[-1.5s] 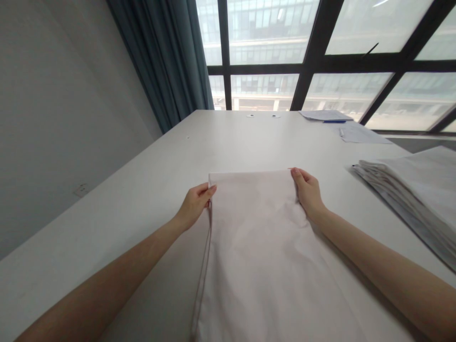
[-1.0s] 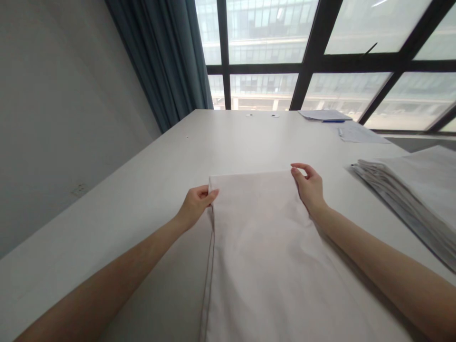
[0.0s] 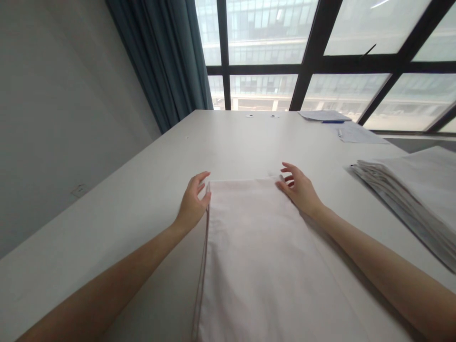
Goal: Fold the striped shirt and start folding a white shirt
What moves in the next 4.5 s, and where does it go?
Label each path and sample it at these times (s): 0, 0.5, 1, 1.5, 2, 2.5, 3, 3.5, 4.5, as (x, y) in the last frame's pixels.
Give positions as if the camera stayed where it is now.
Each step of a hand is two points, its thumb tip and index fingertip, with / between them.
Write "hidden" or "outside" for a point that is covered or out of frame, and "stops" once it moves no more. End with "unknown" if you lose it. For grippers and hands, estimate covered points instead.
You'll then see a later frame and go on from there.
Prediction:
pale pink striped shirt: (260, 256) (260, 256) (260, 256) (264, 250) (261, 226) (266, 229) (267, 219) (249, 190) (247, 193)
left hand: (211, 191)/(210, 175) (223, 205)/(229, 190) (222, 198)/(231, 190) (222, 199)/(230, 189) (215, 198)/(219, 185) (217, 199)/(221, 185) (219, 201)/(225, 188) (231, 219)/(237, 211) (229, 210)/(235, 209)
right hand: (278, 181)/(281, 165) (262, 203)/(257, 187) (254, 227)/(248, 202) (220, 338)/(205, 277) (240, 285)/(222, 242) (229, 328)/(213, 264) (249, 304)/(222, 265) (279, 239)/(258, 231) (279, 227)/(279, 231)

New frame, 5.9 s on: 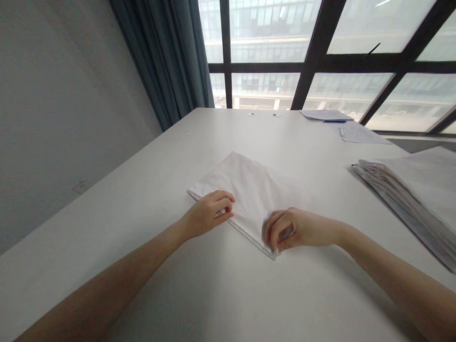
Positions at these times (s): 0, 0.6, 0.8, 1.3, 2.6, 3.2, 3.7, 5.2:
pale pink striped shirt: (251, 194) (251, 194) (250, 194) (252, 197) (244, 214) (250, 231) (256, 240) (257, 237)
left hand: (232, 212)/(228, 215) (232, 213)/(240, 198) (231, 208)/(238, 193) (234, 212)/(236, 192) (225, 201)/(225, 185) (230, 212)/(235, 192) unknown
right hand: (274, 254)/(278, 257) (263, 239)/(249, 216) (260, 243)/(245, 215) (260, 252)/(239, 234) (270, 227)/(266, 229) (265, 257)/(255, 227) (261, 207)/(255, 189) (284, 177)/(281, 172)

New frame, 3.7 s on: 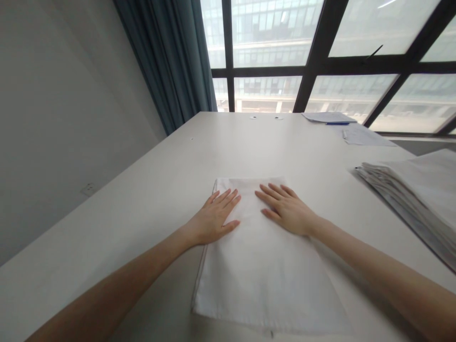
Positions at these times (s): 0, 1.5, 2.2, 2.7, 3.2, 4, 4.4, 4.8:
pale pink striped shirt: (258, 242) hidden hidden hidden hidden hidden outside outside
right hand: (263, 210)/(257, 192) (285, 181)/(282, 176) (289, 185)/(287, 177) unknown

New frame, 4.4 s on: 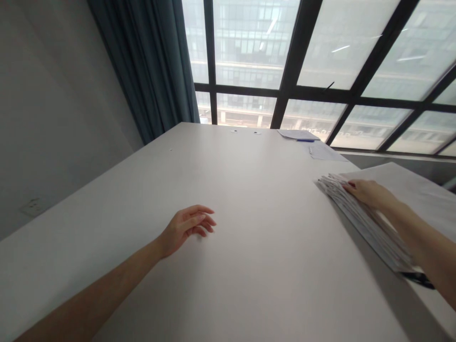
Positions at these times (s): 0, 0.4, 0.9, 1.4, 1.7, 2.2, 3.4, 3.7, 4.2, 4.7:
pale pink striped shirt: (410, 201) (409, 204) (411, 209) (399, 211) stops
left hand: (207, 217)/(211, 215) (205, 219)/(211, 216) (206, 219)/(212, 217) (215, 241)/(230, 235) (214, 239)/(226, 225) stops
right hand: (341, 185)/(346, 191) (355, 185)/(357, 189) (326, 192)/(330, 180) (270, 231)/(260, 216) (264, 240)/(251, 226) stops

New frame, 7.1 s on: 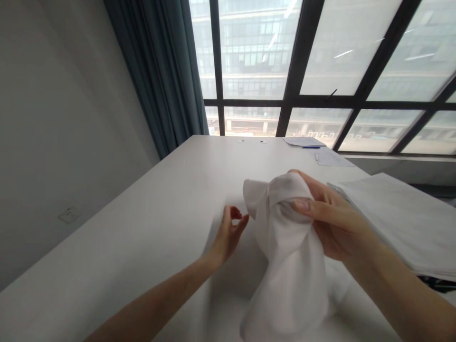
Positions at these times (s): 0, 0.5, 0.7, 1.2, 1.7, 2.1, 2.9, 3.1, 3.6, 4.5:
pale pink striped shirt: (289, 256) (283, 246) (273, 246) hidden (248, 230) (247, 236) (242, 220) (243, 223) (208, 209) hidden
white long-sleeved shirt: (406, 214) (406, 214) (406, 214) (406, 214) (406, 214) (406, 214) (406, 214) (406, 214) (401, 210) (274, 203)
right hand: (295, 199)/(296, 196) (291, 191)/(300, 193) (292, 187)/(302, 190) (394, 151)/(398, 146) (293, 189)/(286, 182) (246, 216)/(224, 207) (310, 196)/(303, 187) (324, 193)/(321, 190) (363, 184)/(368, 187) (344, 135)/(339, 137)

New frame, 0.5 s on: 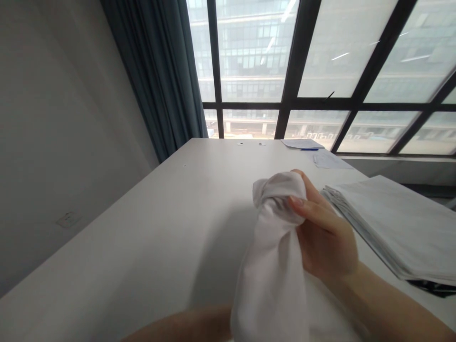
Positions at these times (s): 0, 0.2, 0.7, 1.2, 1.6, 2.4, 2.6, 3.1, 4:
pale pink striped shirt: (274, 261) (264, 262) hidden (246, 236) (245, 243) (240, 226) (241, 229) (206, 216) hidden
white long-sleeved shirt: (399, 219) (399, 219) (399, 219) (399, 219) (399, 219) (399, 219) (399, 219) (397, 216) (269, 213)
right hand: (284, 202)/(294, 203) (283, 200)/(294, 202) (385, 162)/(389, 156) (291, 193)/(284, 186) (244, 221)/(222, 212) (308, 200)/(302, 190) (322, 197)/(319, 193) (360, 188)/(365, 192) (339, 141)/(335, 143)

